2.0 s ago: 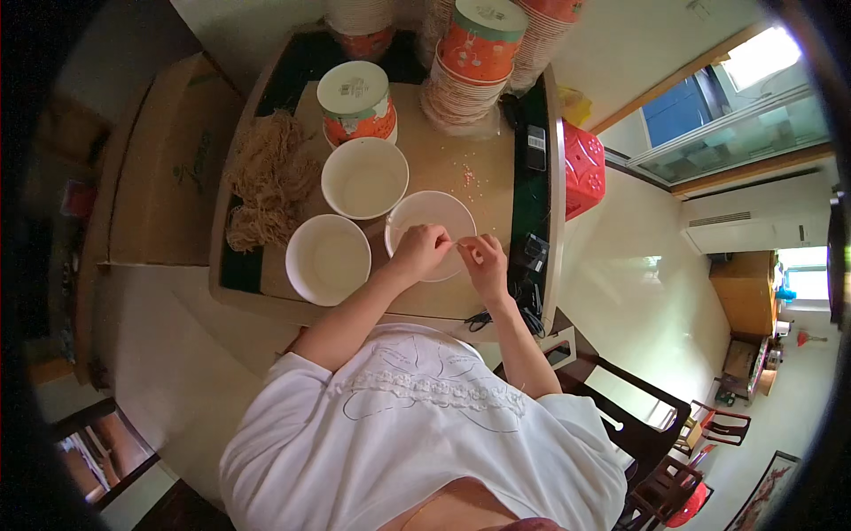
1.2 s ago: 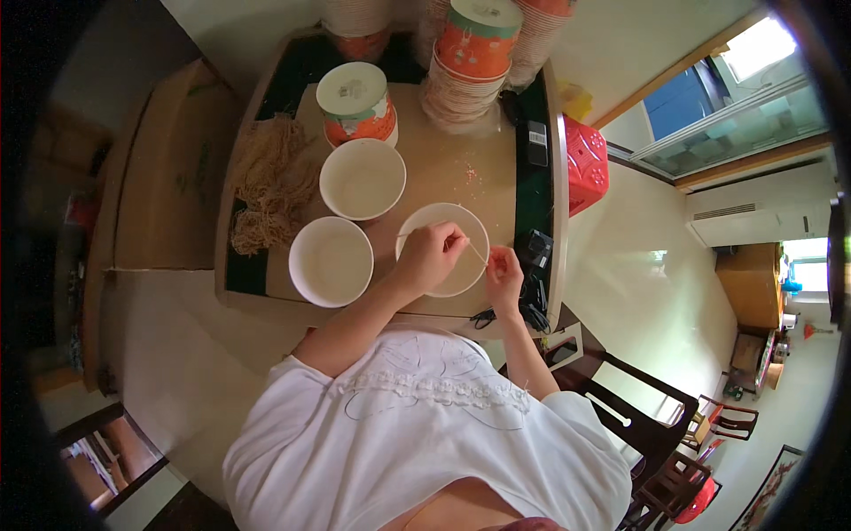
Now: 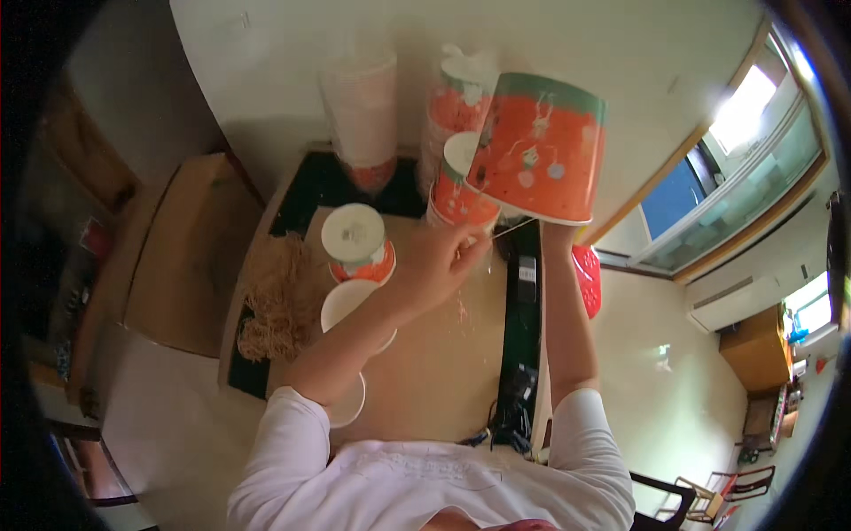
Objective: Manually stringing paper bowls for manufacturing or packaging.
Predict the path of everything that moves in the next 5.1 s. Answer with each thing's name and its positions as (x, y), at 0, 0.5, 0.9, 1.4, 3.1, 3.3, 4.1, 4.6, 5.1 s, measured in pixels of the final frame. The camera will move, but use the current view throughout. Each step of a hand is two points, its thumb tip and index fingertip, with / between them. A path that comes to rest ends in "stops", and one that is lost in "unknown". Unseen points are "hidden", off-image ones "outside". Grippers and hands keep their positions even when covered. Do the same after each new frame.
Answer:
orange and green paper bowl with twine handle: (540, 149) (483, 138) (463, 150) (471, 175) stops
orange and green paper bowl: (340, 400) (340, 400) (340, 400) (340, 400) (414, 381) stops
piece of tan twine: hidden hidden hidden hidden hidden (220, 343) (406, 395) (419, 395) (436, 402)
left hand: (483, 249)/(480, 237) (480, 217)/(480, 212) (486, 221)/(484, 216) (486, 257)/(487, 242) (233, 322)/(238, 324) (192, 319)/(196, 319) (402, 400)/(397, 396) (416, 398)/(413, 385) (428, 409)/(431, 403)
right hand: (562, 189)/(563, 175) (516, 149)/(511, 137) (492, 156)/(491, 140) (482, 167)/(475, 153) (448, 378)/(444, 368) (392, 388)/(383, 379) (418, 408)/(411, 388) (427, 399)/(431, 396) (440, 404)/(441, 403)

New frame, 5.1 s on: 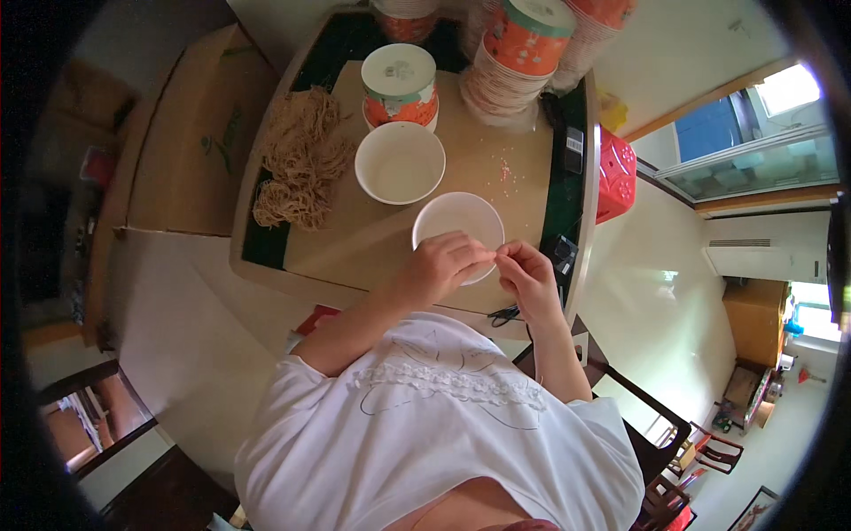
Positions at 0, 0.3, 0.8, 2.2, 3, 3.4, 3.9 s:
piece of tan twine: (493, 256) (500, 254) (495, 232) (493, 248) (479, 255) (478, 252) (470, 250)
left hand: (484, 264)/(490, 256) (492, 251)/(492, 249) (490, 233)/(489, 232) (488, 233)/(486, 233) (477, 223)/(482, 225) (491, 229)/(493, 229) (472, 213)/(470, 221)
right hand: (496, 260)/(497, 259) (499, 258)/(504, 249) (513, 234)/(514, 234) (500, 238)/(497, 234) (491, 227)/(493, 222) (489, 224)/(489, 220) (478, 227)/(477, 224)

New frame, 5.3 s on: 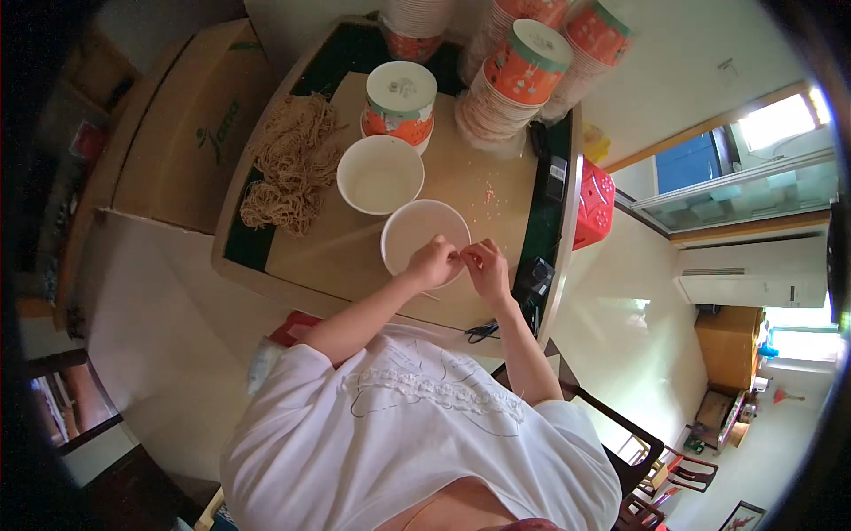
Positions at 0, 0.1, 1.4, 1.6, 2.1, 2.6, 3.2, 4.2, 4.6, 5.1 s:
orange and green paper bowl: (425, 242) (426, 241) (421, 242) (422, 243) (425, 242) (422, 244) (423, 243) (422, 243) (420, 242) (408, 251)
piece of tan twine: (445, 272) (445, 270) (434, 269) (435, 269) (434, 265) (434, 266) (432, 266) (440, 254) (455, 265) (457, 275)
left hand: (461, 260)/(454, 260) (460, 258)/(455, 262) (451, 249)/(453, 255) (451, 252)/(452, 258) (445, 242)/(445, 245) (450, 251)/(451, 256) (444, 249)/(443, 255) (443, 243)/(437, 246) (453, 264)/(445, 266) (467, 293)/(460, 293)
right hand: (466, 256)/(466, 252) (466, 255)/(466, 252) (460, 257)/(460, 254) (460, 257)/(461, 253) (458, 259)/(461, 255) (459, 259)/(461, 256) (458, 259)/(460, 255) (456, 260)/(458, 258) (465, 265)/(465, 262) (466, 275)/(464, 272)

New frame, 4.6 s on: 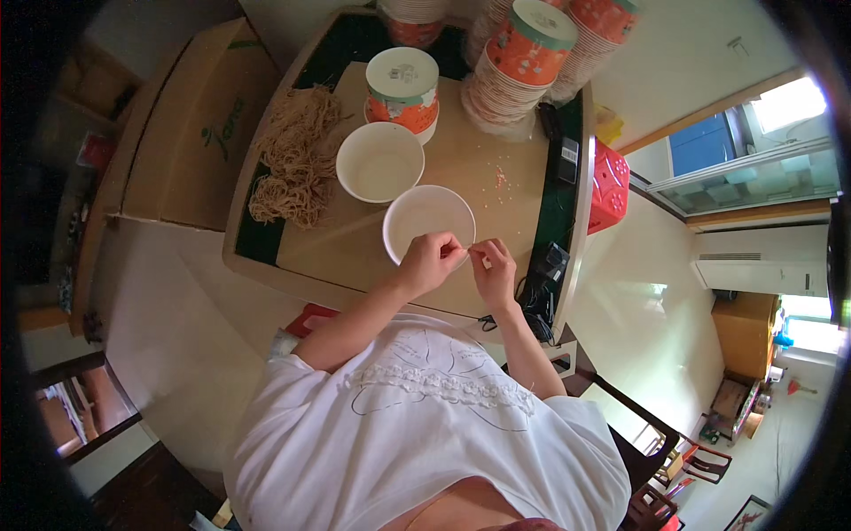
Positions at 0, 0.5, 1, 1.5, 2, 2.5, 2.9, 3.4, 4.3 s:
orange and green paper bowl: (428, 230) (417, 239) (460, 236) (429, 257) (436, 272) (416, 269) (417, 259) stops
piece of tan twine: (465, 252) (467, 262) (427, 262) (449, 278) (454, 252) (452, 250) (447, 270) (458, 293) (457, 268)
left hand: (462, 252)/(455, 254) (477, 281)/(470, 282) (435, 268)/(426, 266) (463, 307)/(452, 298) (447, 327)/(429, 321) (409, 275)/(406, 265) (407, 299)/(401, 300) (451, 292)/(465, 279) (457, 266)/(448, 274)
right hand: (475, 252)/(475, 249) (478, 262)/(475, 259) (492, 260)/(505, 231) (470, 282)/(469, 253) (484, 229)/(483, 224) (494, 240)/(494, 236) (478, 249)/(477, 249) (467, 297)/(467, 293) (462, 271)/(461, 273)

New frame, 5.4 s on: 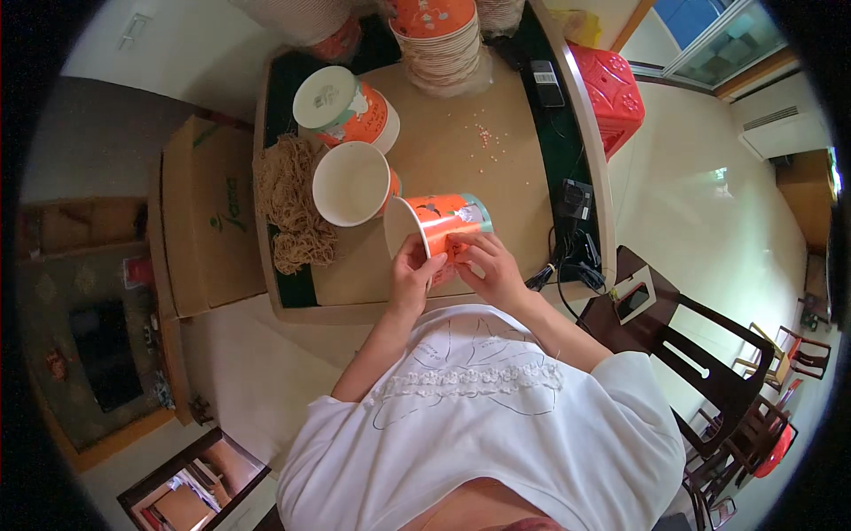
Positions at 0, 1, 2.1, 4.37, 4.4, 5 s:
orange and green paper bowl: (437, 226) (443, 225) (432, 226) (441, 250) stops
piece of tan twine: (432, 254) hidden (415, 246) stops
left hand: (442, 258)/(435, 234) (444, 267)/(429, 223) (449, 249)/(447, 225) (457, 240)/(456, 236) (457, 240)/(457, 236) (459, 260)/(459, 254)

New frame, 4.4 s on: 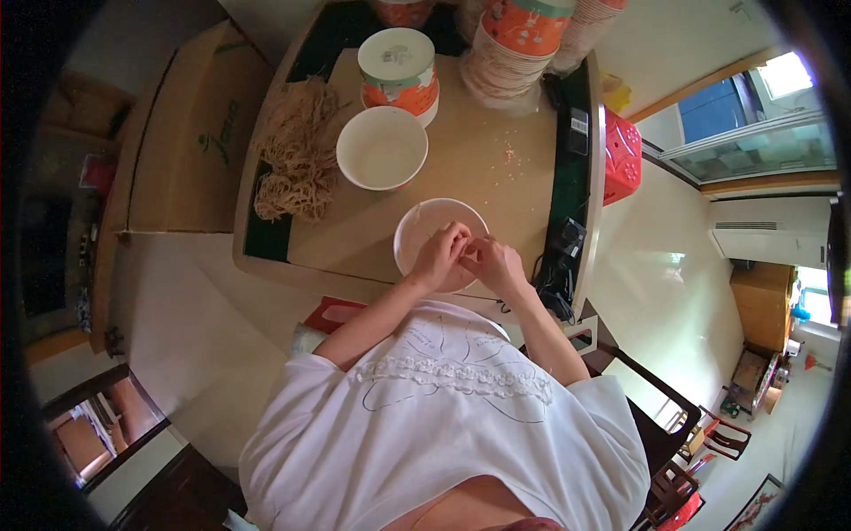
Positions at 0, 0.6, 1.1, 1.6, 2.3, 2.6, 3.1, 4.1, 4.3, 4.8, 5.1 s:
piece of tan twine: (428, 232) (421, 236) (427, 241) (424, 256) (419, 254) (419, 252) (411, 254) (404, 255) stops
left hand: (461, 240)/(462, 235) (454, 259)/(454, 253) (460, 270)/(460, 252) (481, 280)/(473, 272) (474, 279)/(465, 276) (475, 278)/(467, 275) (468, 276)/(465, 275) (463, 260)/(461, 264) stops
right hand: (465, 259)/(469, 254) (469, 255)/(471, 253) (470, 266)/(470, 262) (483, 268)/(483, 263) (479, 268)/(479, 265) (477, 268)/(477, 264) (476, 273)/(476, 271) (473, 267)/(473, 265) stops

